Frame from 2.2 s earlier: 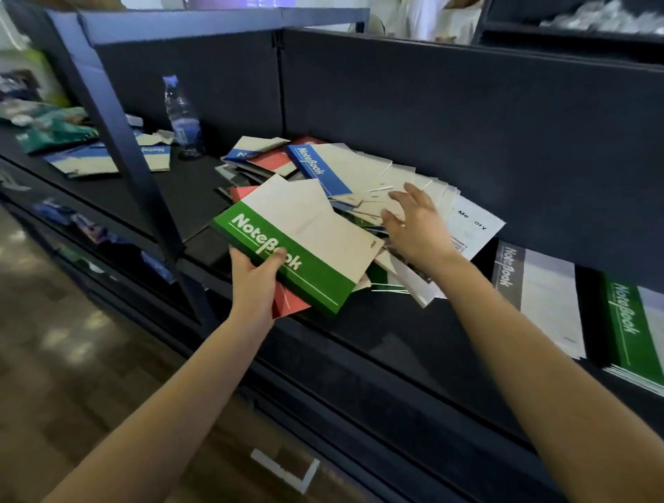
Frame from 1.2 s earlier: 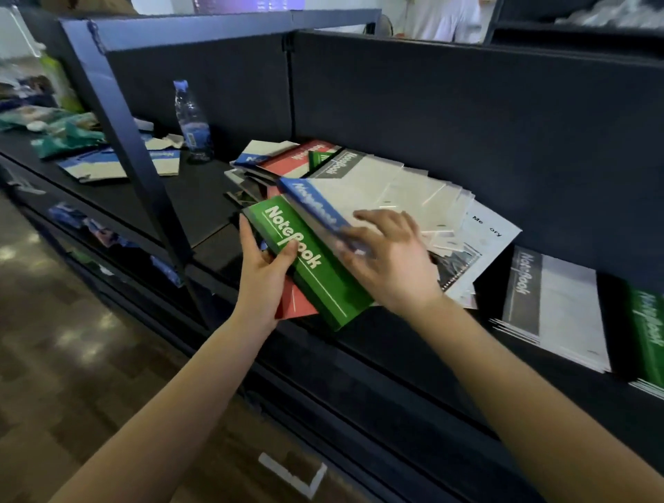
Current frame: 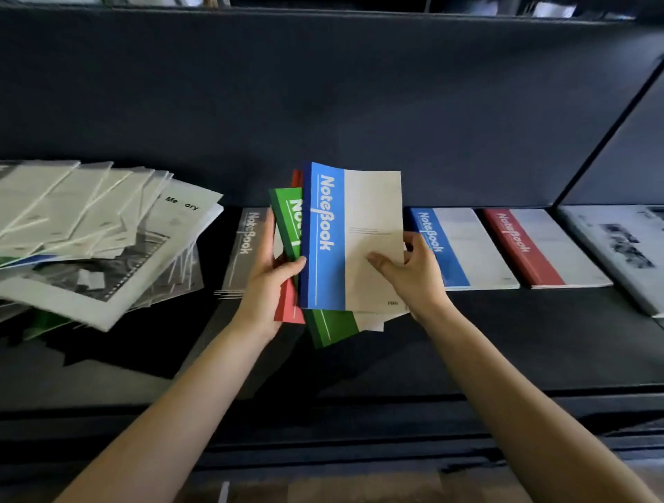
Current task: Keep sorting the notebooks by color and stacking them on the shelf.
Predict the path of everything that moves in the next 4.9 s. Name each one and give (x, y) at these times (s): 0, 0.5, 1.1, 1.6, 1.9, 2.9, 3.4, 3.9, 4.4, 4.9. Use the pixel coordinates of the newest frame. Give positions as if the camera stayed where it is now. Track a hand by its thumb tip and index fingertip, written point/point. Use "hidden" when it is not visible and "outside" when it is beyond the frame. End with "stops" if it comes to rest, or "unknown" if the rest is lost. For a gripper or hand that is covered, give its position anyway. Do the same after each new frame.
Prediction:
green-striped notebook: (324, 270) (386, 267) (362, 271) (356, 256) (384, 226) (361, 248) stops
red-striped notebook: (293, 290) (351, 244) (320, 249) (301, 258) (287, 240) (447, 229) (544, 249) (518, 243) stops
blue-striped notebook: (353, 239) (460, 232) (455, 247) stops
left hand: (302, 263)/(284, 211) (366, 269)/(346, 224) (347, 283)/(322, 238) (342, 275)/(316, 235) (303, 270)/(273, 224) (444, 242)/(424, 203) (497, 277)/(495, 252) (504, 278)/(491, 251) (442, 246)/(454, 219) (85, 332)/(92, 292)
right hand: (366, 252)/(389, 239) (477, 242)/(495, 228) (477, 240)/(479, 205) (402, 271)/(414, 246) (415, 241)/(428, 219) (481, 250)/(513, 217) (593, 255)/(610, 232) (568, 250)/(562, 263) (472, 220)/(475, 194) (210, 257)/(200, 222)

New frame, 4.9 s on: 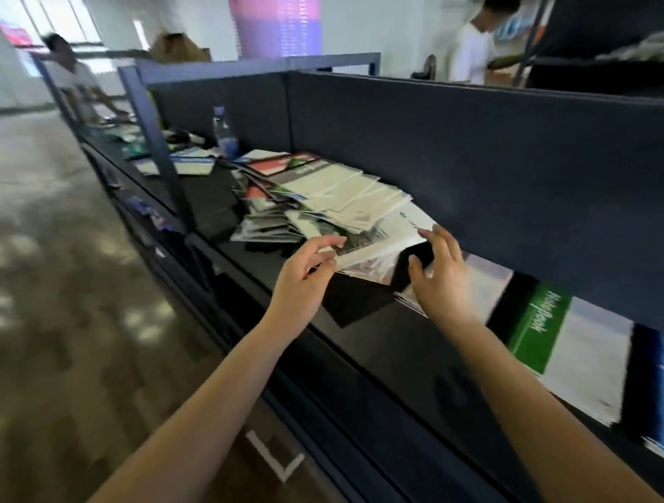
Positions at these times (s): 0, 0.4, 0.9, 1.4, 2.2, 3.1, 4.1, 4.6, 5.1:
gray-striped notebook: (316, 177) (316, 177) (316, 177) (315, 178) (310, 191) (399, 254) outside (580, 316) (472, 277)
green-striped notebook: hidden (293, 163) (293, 163) (293, 163) (268, 180) (373, 255) (554, 364) (447, 324) (412, 320)
left hand: (332, 258)/(350, 238) (247, 232)/(259, 212) (262, 225)/(270, 208) (267, 218)/(272, 204) (253, 186)/(254, 177) (370, 248)/(358, 186) (545, 345)/(518, 271) (430, 309)/(409, 249) (394, 299)/(383, 245)
right hand: (412, 259)/(419, 232) (328, 218)/(331, 196) (321, 200)/(330, 182) (277, 195)/(297, 184) (289, 207)/(296, 199) (405, 255)/(435, 239) outside (598, 329)/(624, 298) (485, 295)/(510, 268)

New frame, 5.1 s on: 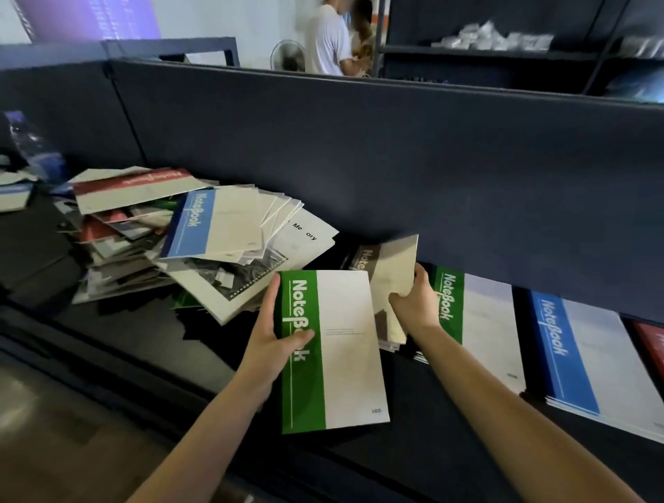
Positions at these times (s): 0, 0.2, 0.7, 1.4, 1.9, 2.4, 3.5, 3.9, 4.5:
gray-striped notebook: (382, 285) (362, 291) stops
green-striped notebook: (332, 349) (337, 340) (416, 319) (476, 323) stops
left hand: (308, 333)/(282, 275) (315, 325)/(290, 265) (396, 299)/(373, 238) (413, 310)/(421, 297) (412, 304)/(425, 296) (379, 303)/(401, 293) (139, 310)/(133, 287) (130, 293)/(125, 270) (97, 276)/(93, 252)
right hand: (396, 296)/(412, 262) (389, 300)/(405, 255) (428, 316)/(467, 275) (497, 318)/(512, 295) (475, 314)/(487, 310) (431, 303)/(434, 279) (222, 279)/(235, 248) (174, 258)/(197, 223) (183, 235)/(200, 224)

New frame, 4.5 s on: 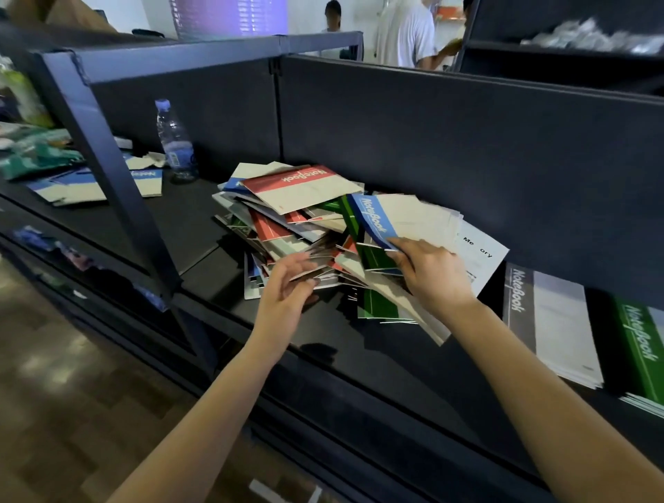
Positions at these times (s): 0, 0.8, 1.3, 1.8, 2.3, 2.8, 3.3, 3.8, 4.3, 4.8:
blue-striped notebook: (399, 226) (346, 278) (343, 280) (476, 318) outside outside (563, 394) (635, 384) outside outside
gray-striped notebook: hidden (367, 317) (377, 315) (543, 370) (661, 421) outside (623, 422) outside outside outside
green-striped notebook: hidden (399, 228) (428, 238) (525, 266) outside outside (660, 357) stops
left hand: (310, 281)/(313, 258) (321, 276)/(295, 229) (315, 277)/(281, 234) (460, 290)/(435, 253) outside/(655, 298) outside/(662, 329) (542, 371)/(531, 324) (611, 360)/(609, 307) outside outside
right hand: (389, 246)/(390, 233) (425, 266)/(427, 233) (442, 277)/(444, 264) (610, 311)/(582, 297) outside outside outside outside outside outside

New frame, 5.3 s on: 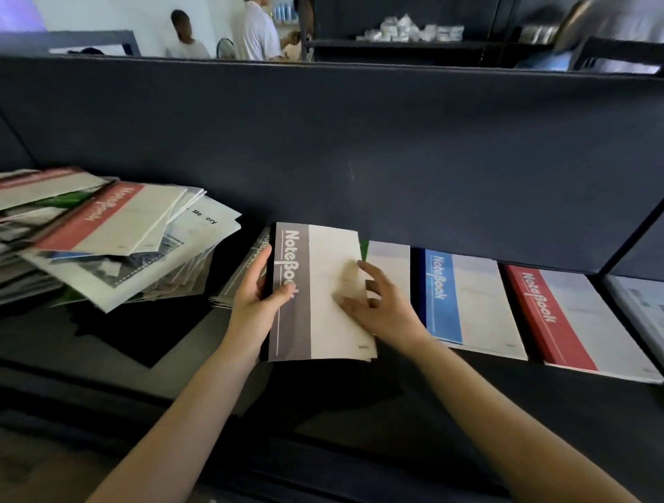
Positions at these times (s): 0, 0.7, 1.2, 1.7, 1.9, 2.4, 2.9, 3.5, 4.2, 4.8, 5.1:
gray-striped notebook: (322, 292) (274, 270) (276, 265) stops
red-striped notebook: (109, 218) (109, 218) (109, 218) (109, 218) (109, 218) (109, 218) (104, 206) (20, 257) outside outside outside
gray-striped notebook: hidden hidden hidden hidden hidden hidden hidden (51, 201) (76, 224) outside outside
left hand: (292, 287)/(273, 246) (263, 306)/(259, 265) (257, 310)/(251, 256) (106, 262)/(105, 229) (24, 278)/(9, 243) outside outside outside outside outside outside
right hand: (340, 292)/(355, 262) (287, 282)/(298, 254) (272, 274)/(289, 250) (178, 238)/(177, 218) (105, 240)/(112, 220) (43, 251)/(86, 233) (45, 222)/(73, 219) outside (69, 265)/(94, 237) (2, 300)/(28, 289) outside

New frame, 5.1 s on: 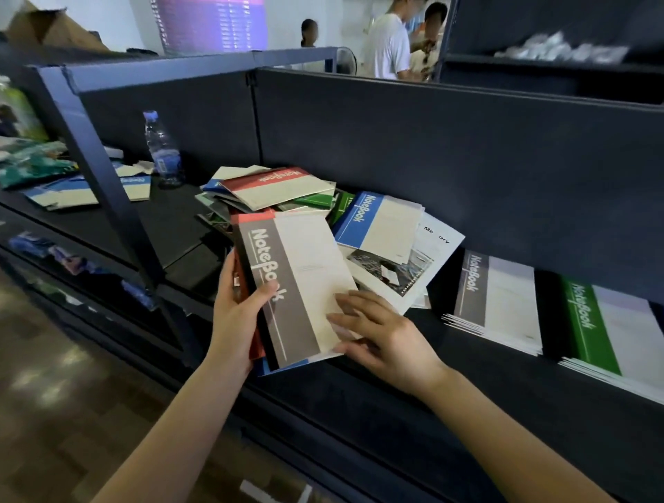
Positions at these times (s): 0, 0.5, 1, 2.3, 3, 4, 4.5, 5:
red-striped notebook: (285, 285) (476, 281) (526, 314) (545, 315) outside outside stops
blue-striped notebook: (296, 361) (487, 366) (553, 386) (567, 389) outside outside stops
gray-striped notebook: (299, 288) (502, 296) (618, 307) hidden (500, 297) stops
left hand: (277, 280)/(245, 242) (475, 283)/(452, 237) (524, 304)/(490, 263) (548, 306)/(512, 271) outside outside outside outside
right hand: (335, 336)/(328, 312) (531, 314)/(541, 299) (641, 330)/outside (581, 326)/(588, 311) outside outside outside outside

